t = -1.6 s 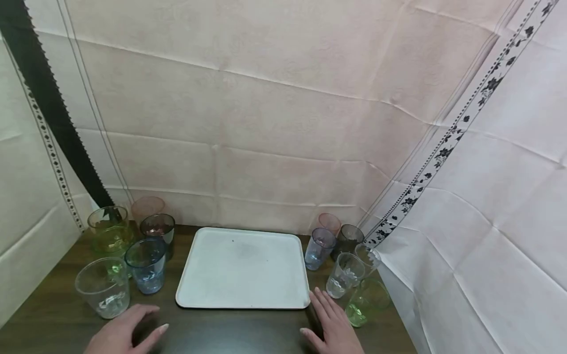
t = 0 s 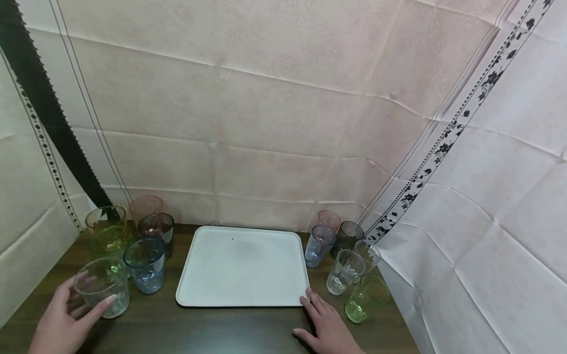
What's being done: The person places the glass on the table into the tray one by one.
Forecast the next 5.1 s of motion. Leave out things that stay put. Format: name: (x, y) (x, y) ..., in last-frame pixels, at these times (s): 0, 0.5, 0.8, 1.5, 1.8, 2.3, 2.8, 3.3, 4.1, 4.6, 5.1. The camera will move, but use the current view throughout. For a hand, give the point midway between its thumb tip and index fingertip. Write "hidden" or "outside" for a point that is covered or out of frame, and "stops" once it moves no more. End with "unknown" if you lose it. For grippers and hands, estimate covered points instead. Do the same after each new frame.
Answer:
clear glass: (104, 287) (101, 298) (113, 310) (169, 307) (186, 289) (198, 262) (206, 238) (206, 220) stops
left hand: (96, 281) (94, 291) (109, 301) (168, 297) (184, 283) (194, 256) (201, 233) (200, 219) (202, 218) (201, 221) (201, 235)

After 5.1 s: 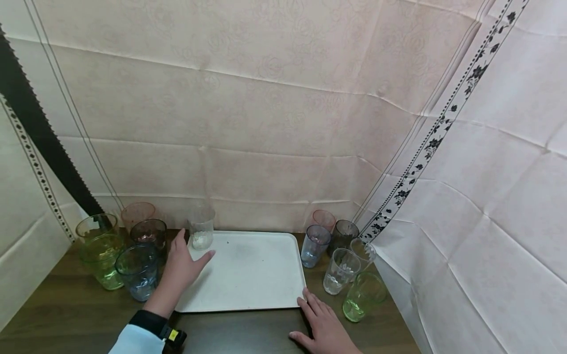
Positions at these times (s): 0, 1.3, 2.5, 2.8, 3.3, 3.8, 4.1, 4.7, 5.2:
blue glass: (138, 272) (138, 272) (139, 271) (139, 271) (138, 273) (149, 271) (160, 265) (188, 250) (194, 244)
left hand: (195, 240) (161, 297) (132, 269) (134, 270) (133, 271) (143, 268) (156, 263) (182, 247) (189, 240)

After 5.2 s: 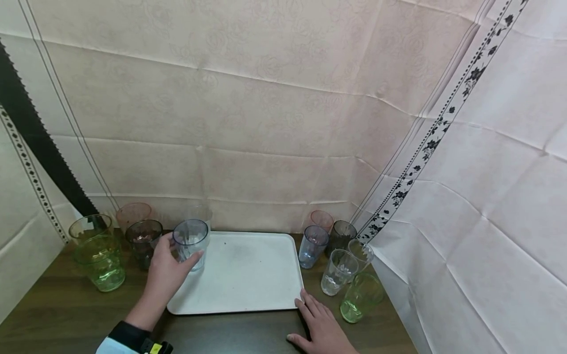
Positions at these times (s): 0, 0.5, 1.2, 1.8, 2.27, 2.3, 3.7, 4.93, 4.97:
left hand: (186, 242) (186, 247) (187, 248) (186, 248) (174, 258) (173, 259) (90, 266) (91, 258) (91, 258)

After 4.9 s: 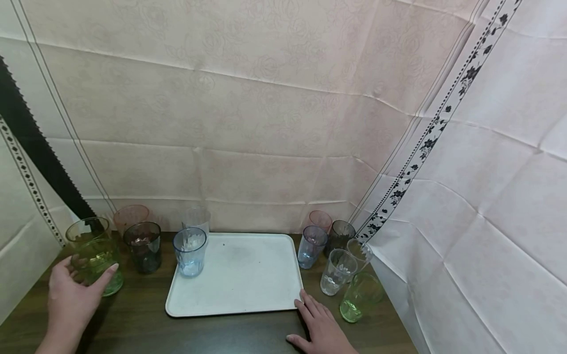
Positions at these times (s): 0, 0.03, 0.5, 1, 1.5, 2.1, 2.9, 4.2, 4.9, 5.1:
green glass: (98, 267) (98, 268) (102, 271) (112, 272) (146, 273) (175, 273) (182, 281) stops
left hand: (89, 261) (89, 261) (93, 263) (105, 266) (140, 263) (170, 264) (179, 273) (178, 289) (183, 294) (182, 294)

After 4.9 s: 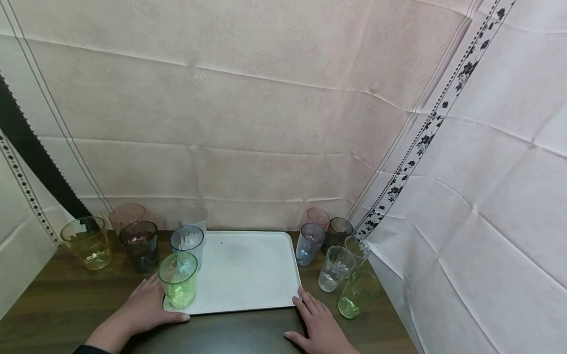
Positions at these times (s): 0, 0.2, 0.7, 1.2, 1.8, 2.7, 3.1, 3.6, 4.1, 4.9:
green glass: (358, 294) (358, 294) (358, 294) (358, 294) (358, 294) (356, 295) (355, 297) (349, 298) (318, 299) (273, 295)

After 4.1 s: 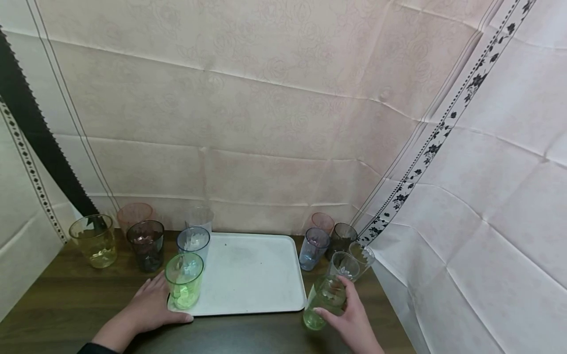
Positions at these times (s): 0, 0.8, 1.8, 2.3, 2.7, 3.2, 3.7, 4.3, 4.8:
green glass: (324, 304) (280, 298) (242, 272) (233, 252) (228, 239) (228, 232) stops
right hand: (324, 291) (278, 289) (241, 260) (231, 240) (227, 227) (227, 220) stops

